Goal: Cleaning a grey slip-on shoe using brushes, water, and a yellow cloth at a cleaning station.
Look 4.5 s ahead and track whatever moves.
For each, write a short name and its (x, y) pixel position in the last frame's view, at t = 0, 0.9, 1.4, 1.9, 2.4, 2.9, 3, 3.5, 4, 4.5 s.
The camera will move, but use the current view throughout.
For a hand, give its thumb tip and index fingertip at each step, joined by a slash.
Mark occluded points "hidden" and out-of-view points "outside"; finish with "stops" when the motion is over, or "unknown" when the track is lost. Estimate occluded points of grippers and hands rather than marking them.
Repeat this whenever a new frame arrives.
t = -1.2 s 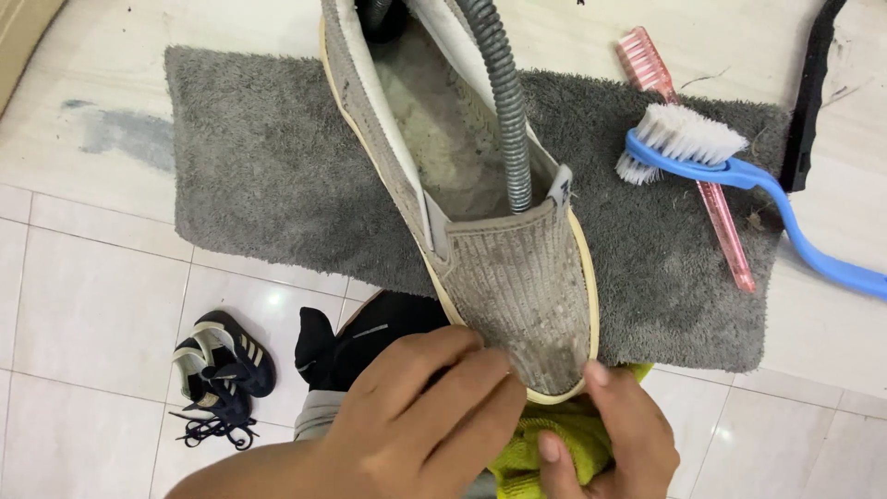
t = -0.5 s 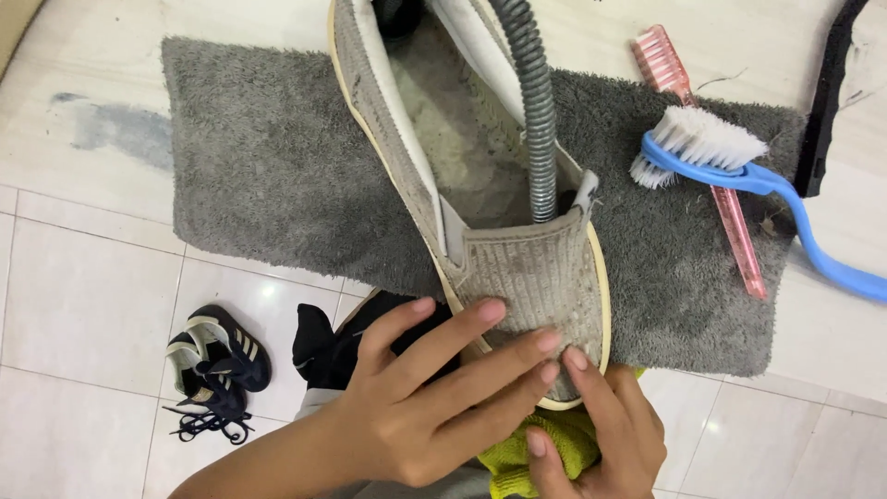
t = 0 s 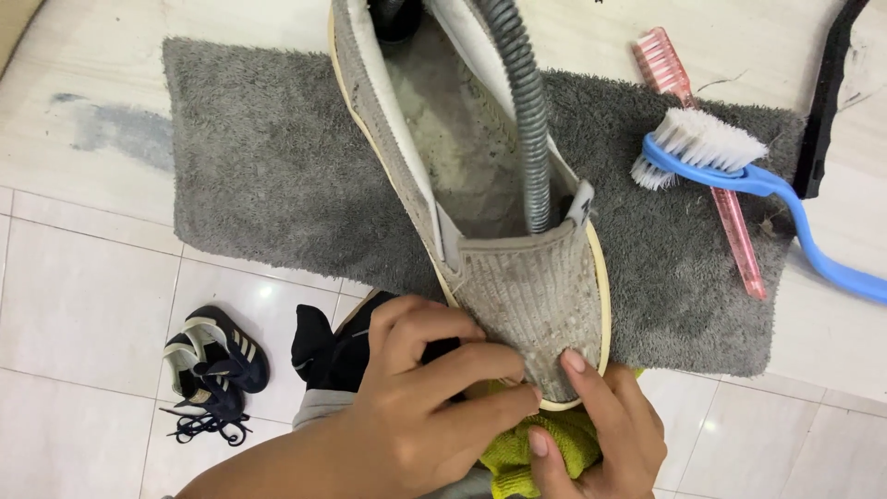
grey slip-on shoe with spring shoe tree: (485, 205) (488, 199) (490, 195) (484, 185) (484, 185) (499, 200) (502, 223) (455, 242) (531, 288) (489, 271)
yellow cloth: (549, 450) (552, 451) (553, 452) (693, 448) outside stops
blue scrub brush with white bristles: (762, 183) (762, 183) (762, 183) (762, 183) (762, 183) (762, 183) (762, 183) (773, 166) outside outside
left hand: (521, 394)/(532, 401) (514, 409)/(525, 389) (513, 401)/(521, 388) (447, 391)/(424, 389) (285, 303)/(292, 297) (599, 317)/(657, 225) (618, 321)/(665, 252) (645, 298)/(586, 208) (711, 340)/(664, 217) (680, 241)/(621, 232)
right hand: (540, 425)/(569, 353) (555, 399)/(565, 338) (550, 406)/(570, 345) (711, 476)/(721, 392) outside (787, 348)/(805, 323) (796, 327)/(824, 300) (790, 172)/(806, 161) outside outside

